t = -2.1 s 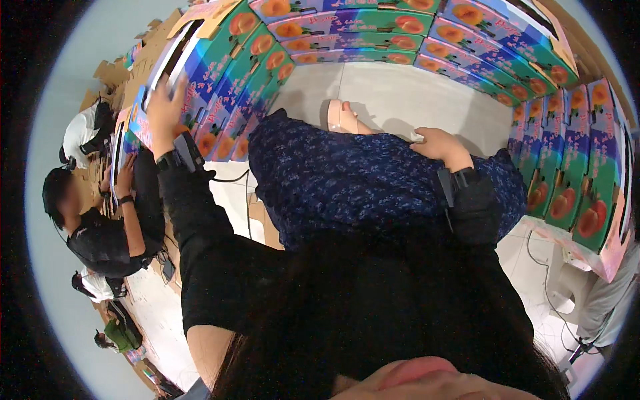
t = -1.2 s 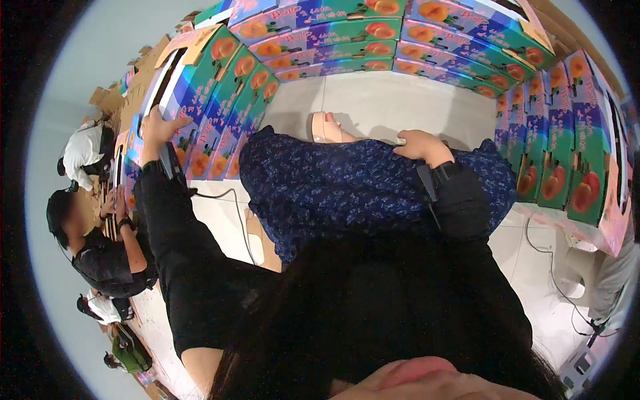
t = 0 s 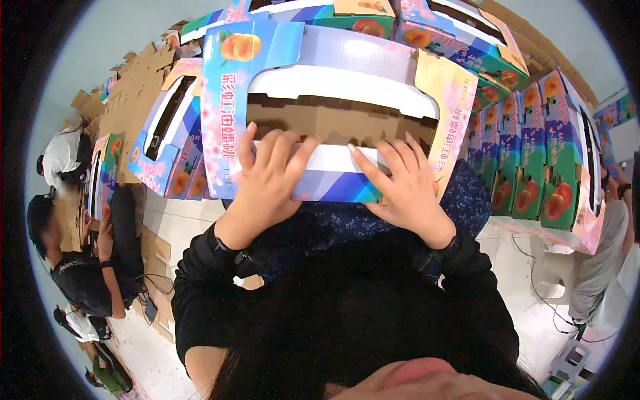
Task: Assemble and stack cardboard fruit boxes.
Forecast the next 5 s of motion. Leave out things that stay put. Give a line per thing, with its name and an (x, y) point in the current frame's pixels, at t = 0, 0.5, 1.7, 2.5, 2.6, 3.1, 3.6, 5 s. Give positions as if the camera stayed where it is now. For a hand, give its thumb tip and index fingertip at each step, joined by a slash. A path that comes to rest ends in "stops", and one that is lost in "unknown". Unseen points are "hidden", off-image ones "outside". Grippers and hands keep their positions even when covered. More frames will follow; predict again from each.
colorful peach carton: (335, 115) (472, 21) (463, 18) (469, 23) stops
colorful peach carton: (168, 125) (168, 125) (168, 125) (168, 125) (175, 120) (173, 122) (126, 126) outside
left hand: (297, 190)/(317, 138) (281, 151)/(256, 118) (248, 161)/(242, 135) (185, 115)/(157, 111) (201, 119)/(167, 113) (203, 124)/(172, 118) (163, 144)/(124, 139) outside
right hand: (372, 199)/(356, 155) (490, 60)/(493, 2) (467, 26)/outside (460, 125)/(462, 101) (449, 141)/(448, 122) (443, 142)/(443, 131) (444, 146)/(445, 136) (431, 162)/(433, 153)

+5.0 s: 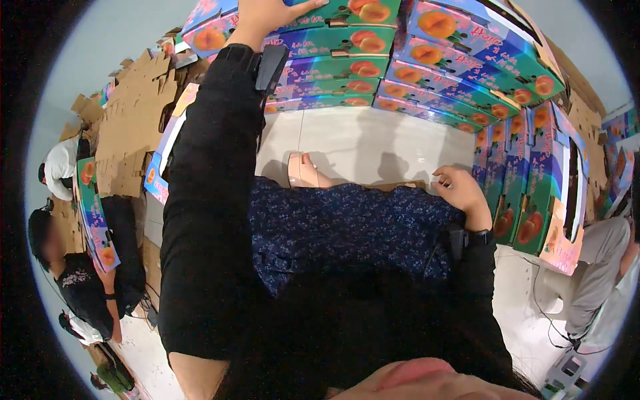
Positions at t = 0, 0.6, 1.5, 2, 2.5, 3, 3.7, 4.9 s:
colorful peach carton: (295, 10) (270, 31) stops
colorful peach carton: (95, 215) (95, 215) (95, 215) (177, 248) (162, 263) (109, 203) (183, 127) (176, 138)
left hand: (321, 3)/outside (256, 61)/(192, 56) (179, 175)/(154, 184) (206, 241)/(180, 228) (186, 243)/(160, 247) (147, 184)/(108, 184) (198, 150)/(167, 120) (201, 133)/(167, 132)
right hand: (434, 186)/(437, 176) (435, 190)/(438, 178) (441, 191)/(446, 179) (446, 188)/(450, 179) (447, 187)/(451, 177) (447, 187)/(452, 177) (448, 188)/(451, 179) (445, 192)/(448, 182)

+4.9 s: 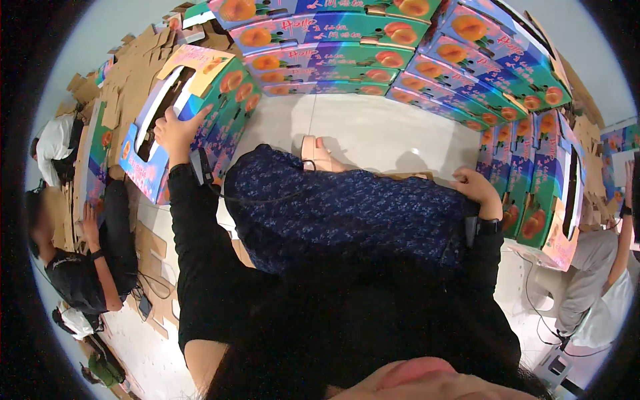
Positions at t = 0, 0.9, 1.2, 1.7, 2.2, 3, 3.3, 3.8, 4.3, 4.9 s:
colorful peach carton: (510, 50) (497, 32) (529, 55) (609, 161) (581, 171) (550, 183) stops
colorful peach carton: (325, 4) (325, 4) (325, 4) (325, 4) (325, 4) outside outside (523, 33) (515, 46) (532, 53)
right hand: (452, 184)/(454, 175) (507, 62)/(516, 26) (537, 78)/(552, 45) (604, 170)/(625, 175) (576, 149)/(585, 160) outside outside (541, 68)/(554, 24) (541, 95)/(530, 39) (545, 101)/(557, 58)

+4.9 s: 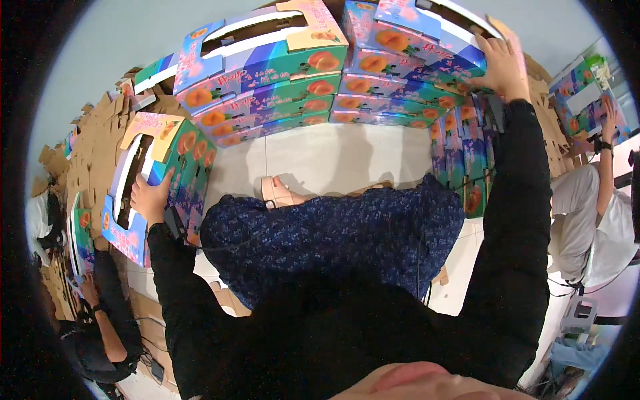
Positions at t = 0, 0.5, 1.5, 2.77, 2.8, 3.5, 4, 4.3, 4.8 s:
colorful peach carton: (450, 38) (549, 100) (532, 149) stops
colorful peach carton: (145, 183) (145, 183) (146, 186) (120, 75) (132, 52) (412, 23) (424, 38) (424, 37) (424, 43)
left hand: (170, 173)/(138, 174) (170, 174)/(138, 175) (170, 174)/(138, 177) (162, 109)/(107, 81) (177, 95)/(122, 61) (443, 42)/outside (457, 48)/(431, 15) (457, 54)/(444, 13) (258, 168)/(240, 139)
right hand: (475, 79)/(476, 33) (543, 142)/(566, 108) (472, 142)/(485, 110) (335, 204)/(340, 192) (335, 204)/(341, 193) (327, 208)/(331, 198) (320, 210)/(322, 203) (316, 214)/(319, 205) (331, 204)/(334, 189)

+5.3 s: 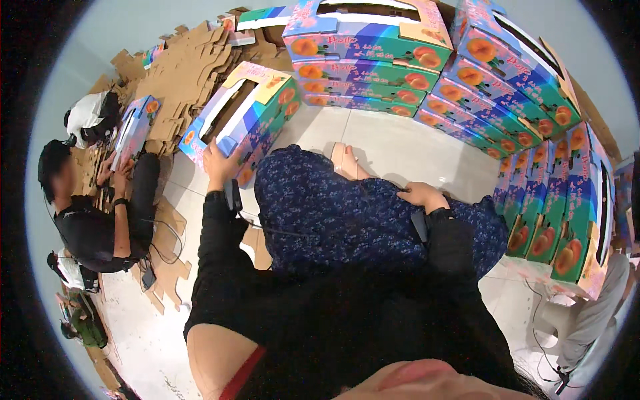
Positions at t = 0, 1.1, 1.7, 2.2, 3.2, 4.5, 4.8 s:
colorful peach carton: (238, 115) (239, 126) (243, 139) (243, 127) (247, 125) stops
left hand: (239, 151)/(213, 139) (244, 164)/(216, 142) (248, 180)/(222, 159) (251, 167)/(226, 145) (249, 151)/(223, 144) (355, 129)/(349, 110) (361, 139)/(357, 140)
right hand: (398, 194)/(407, 192) (392, 188)/(399, 189) (391, 189)/(397, 191) (391, 189)/(398, 191) (391, 191)/(395, 187) (405, 186)/(409, 174) (433, 159)/(440, 152)

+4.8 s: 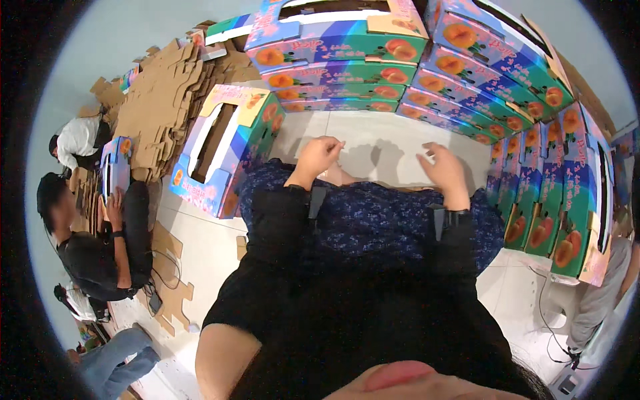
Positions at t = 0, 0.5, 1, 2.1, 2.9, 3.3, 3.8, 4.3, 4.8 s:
colorful peach carton: (116, 168) (116, 168) (116, 168) (116, 168) (116, 168) (116, 168) (198, 142) (206, 141) (209, 140)
left hand: (342, 145)/(338, 147) (356, 152)/(348, 153) (359, 139)/(355, 137) (361, 148)/(355, 152) (364, 153)/(356, 156) (357, 146)/(353, 141) (188, 164)/(164, 161) (222, 174)/(191, 162) (225, 171)/(195, 161)
right hand: (419, 158)/(426, 149) (520, 133)/(537, 110) (501, 136)/(506, 151) (517, 49)/(520, 40) (520, 55)/(519, 42) (518, 51)/(519, 40) (501, 46)/(510, 38) unknown

